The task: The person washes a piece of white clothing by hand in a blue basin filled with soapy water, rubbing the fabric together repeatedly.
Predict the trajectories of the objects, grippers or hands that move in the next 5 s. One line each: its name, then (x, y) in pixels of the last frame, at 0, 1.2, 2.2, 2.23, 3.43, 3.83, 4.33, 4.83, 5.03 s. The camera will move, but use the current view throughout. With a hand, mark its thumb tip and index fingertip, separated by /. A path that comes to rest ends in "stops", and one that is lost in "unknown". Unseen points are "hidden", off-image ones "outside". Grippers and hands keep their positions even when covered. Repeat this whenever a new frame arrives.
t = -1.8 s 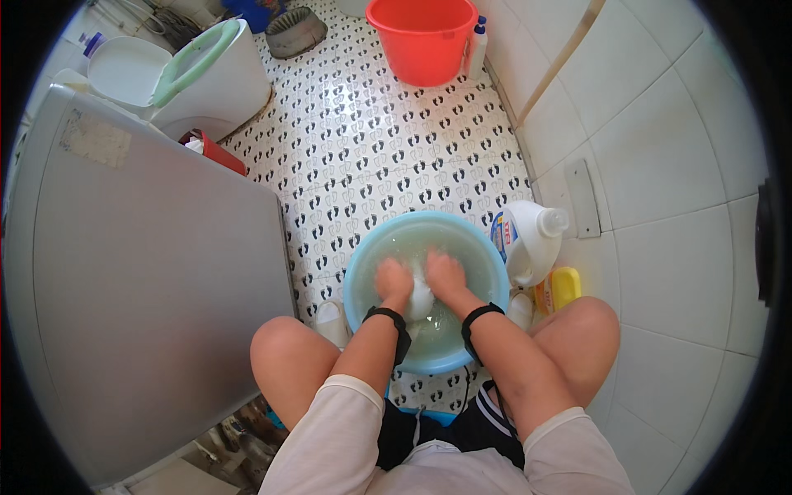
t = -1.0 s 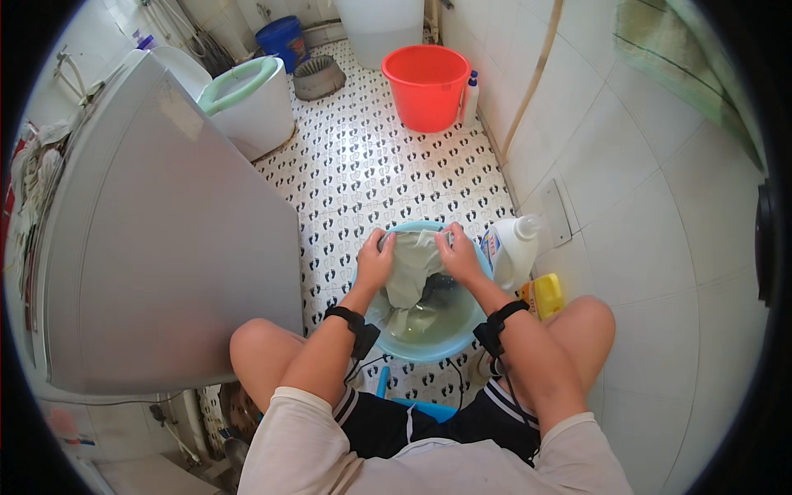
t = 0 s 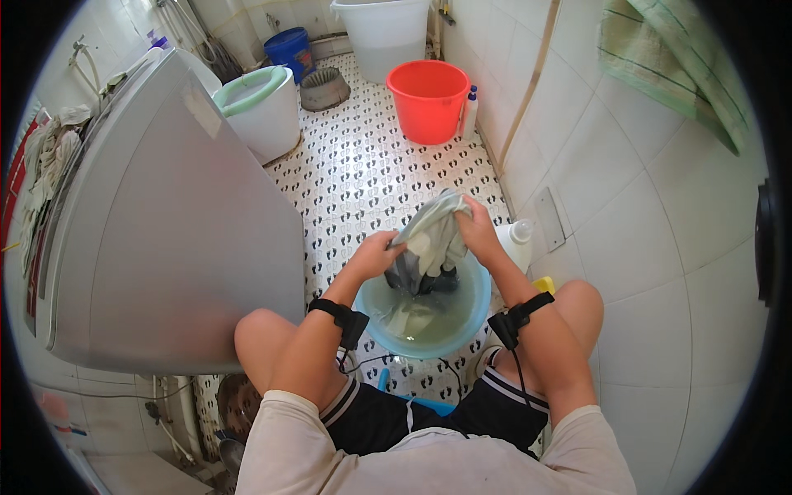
white and grey garment: (429, 245) (429, 243) (420, 254) (413, 254) (422, 243) (427, 253) (426, 254) (426, 252) (418, 251)
left hand: (403, 250)/(401, 245) (413, 221)/(425, 230) (401, 223)/(415, 243) (401, 223)/(415, 242) (406, 214)/(413, 238) (409, 219)/(418, 240) stops
right hand: (452, 208)/(446, 204) (420, 225)/(427, 231) (430, 222)/(432, 237) (424, 225)/(426, 239) (419, 218)/(420, 229) (426, 216)/(426, 230) (422, 219)/(422, 231) (413, 226)/(414, 235) (416, 224)/(416, 230)

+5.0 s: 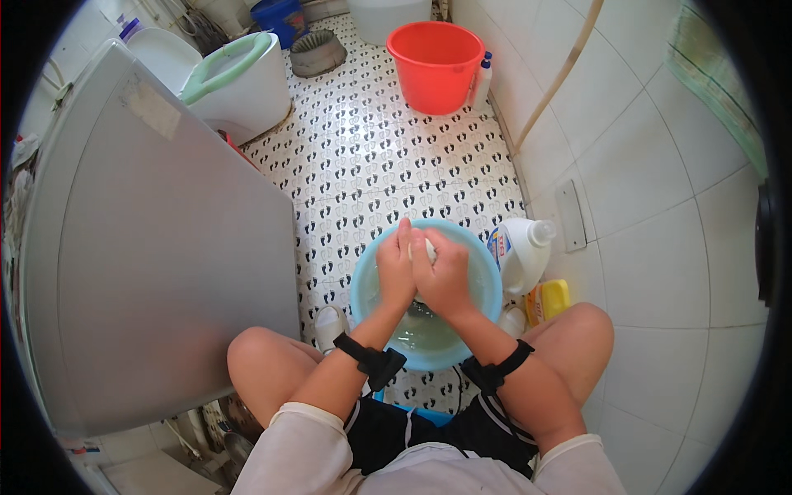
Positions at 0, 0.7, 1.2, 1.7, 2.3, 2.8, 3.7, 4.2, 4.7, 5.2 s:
white and grey garment: (424, 260) (438, 267) (434, 258) (424, 259) (425, 261) (430, 280) (423, 264) (429, 270) (441, 273) (429, 263)
right hand: (423, 229)/(423, 234) (436, 222)/(434, 234) (429, 227)/(426, 232) (426, 227)/(428, 240) (427, 226)/(428, 240) (437, 224)/(436, 234) (427, 229)/(427, 240) (427, 227)/(427, 241) (439, 225)/(439, 237) (425, 229)/(426, 238)

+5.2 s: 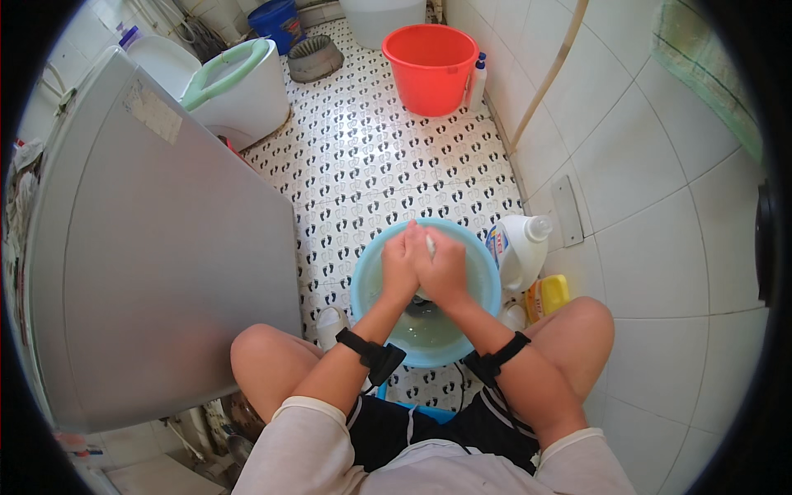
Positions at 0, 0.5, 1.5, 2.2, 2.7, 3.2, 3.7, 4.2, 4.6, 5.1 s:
white and grey garment: (426, 260) (423, 281) (429, 258) (427, 272) (436, 274) (430, 259) (428, 258) (435, 278) (424, 260) (435, 273)
right hand: (421, 227)/(422, 236) (425, 223)/(425, 235) (413, 232)/(420, 246) (428, 223)/(429, 234) (430, 221)/(429, 232) (424, 225)/(426, 237) (430, 225)/(428, 239) (436, 221)/(433, 235) (425, 230)/(427, 245) (433, 220)/(436, 236)

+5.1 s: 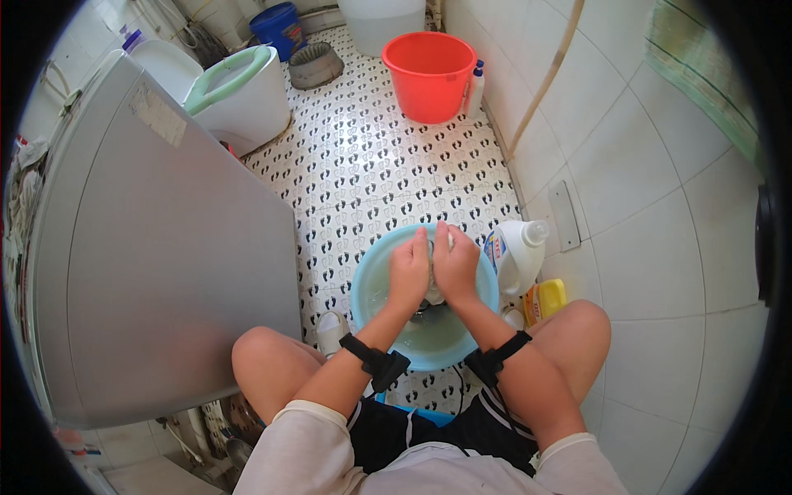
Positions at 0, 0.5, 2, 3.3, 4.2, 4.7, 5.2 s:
white and grey garment: (432, 277) (432, 282) (437, 270) (424, 268) (430, 284) (422, 265) (433, 284)
right hand: (430, 225)/(432, 241) (423, 229)/(423, 238) (433, 222)/(432, 236) (422, 240)/(426, 254) (431, 232)/(432, 245) (420, 236)/(421, 249) (431, 227)/(431, 239)

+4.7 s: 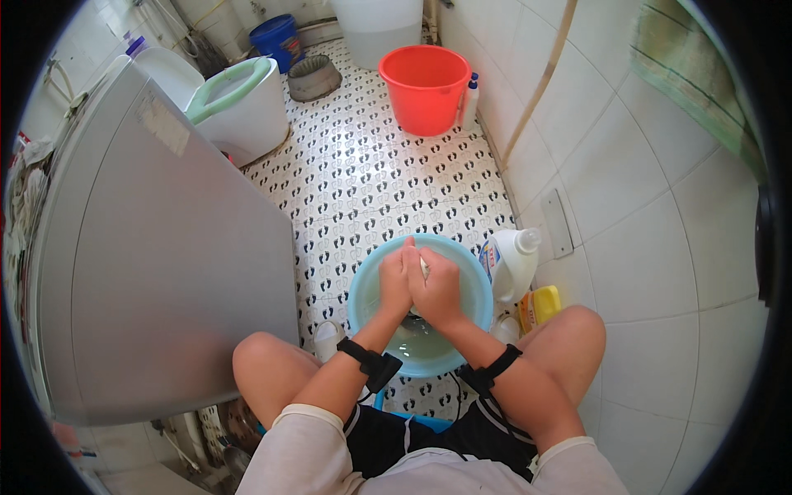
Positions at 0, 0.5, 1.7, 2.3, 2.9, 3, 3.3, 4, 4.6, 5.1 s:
white and grey garment: (422, 272) (433, 291) (423, 288) (425, 271) (421, 272) (425, 272) (433, 286) stops
right hand: (420, 243)/(422, 257) (431, 235)/(431, 247) (426, 237)/(427, 250) (423, 241)/(423, 249) (422, 240)/(420, 244) (425, 239)/(423, 243) (433, 235)/(432, 244) stops

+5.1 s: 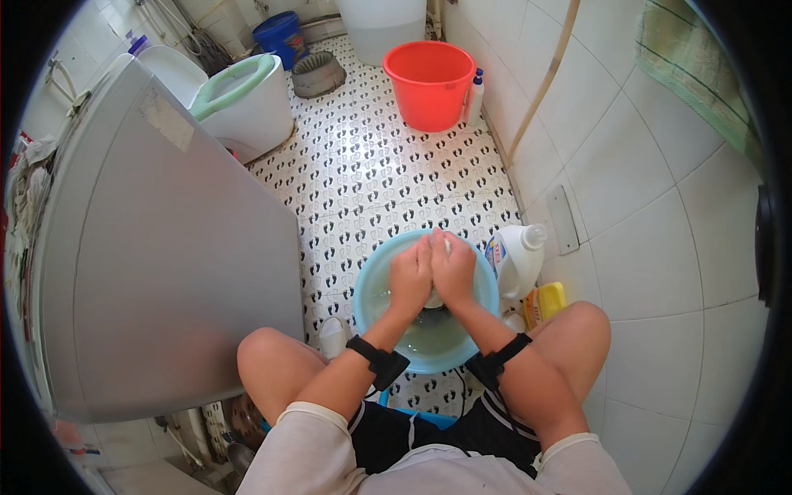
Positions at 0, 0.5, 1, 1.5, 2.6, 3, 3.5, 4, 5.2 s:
white and grey garment: (433, 287) (427, 271) (427, 291) (435, 285) (432, 281) (423, 272) (417, 277) (410, 287) (431, 265)
left hand: (423, 235)/(427, 255) (418, 237)/(421, 259) (425, 236)/(429, 254) (422, 238)/(425, 261) (416, 237)/(422, 264) (366, 222)/(370, 253) (367, 222)/(368, 233) (395, 230)/(391, 242) (381, 239)/(387, 235)
right hand: (433, 231)/(432, 240) (427, 236)/(425, 247) (435, 232)/(433, 245) (436, 232)/(434, 242) (439, 229)/(440, 245) (471, 229)/(470, 238) (480, 247)/(475, 243) (432, 260)/(431, 242) (491, 211)/(489, 215)

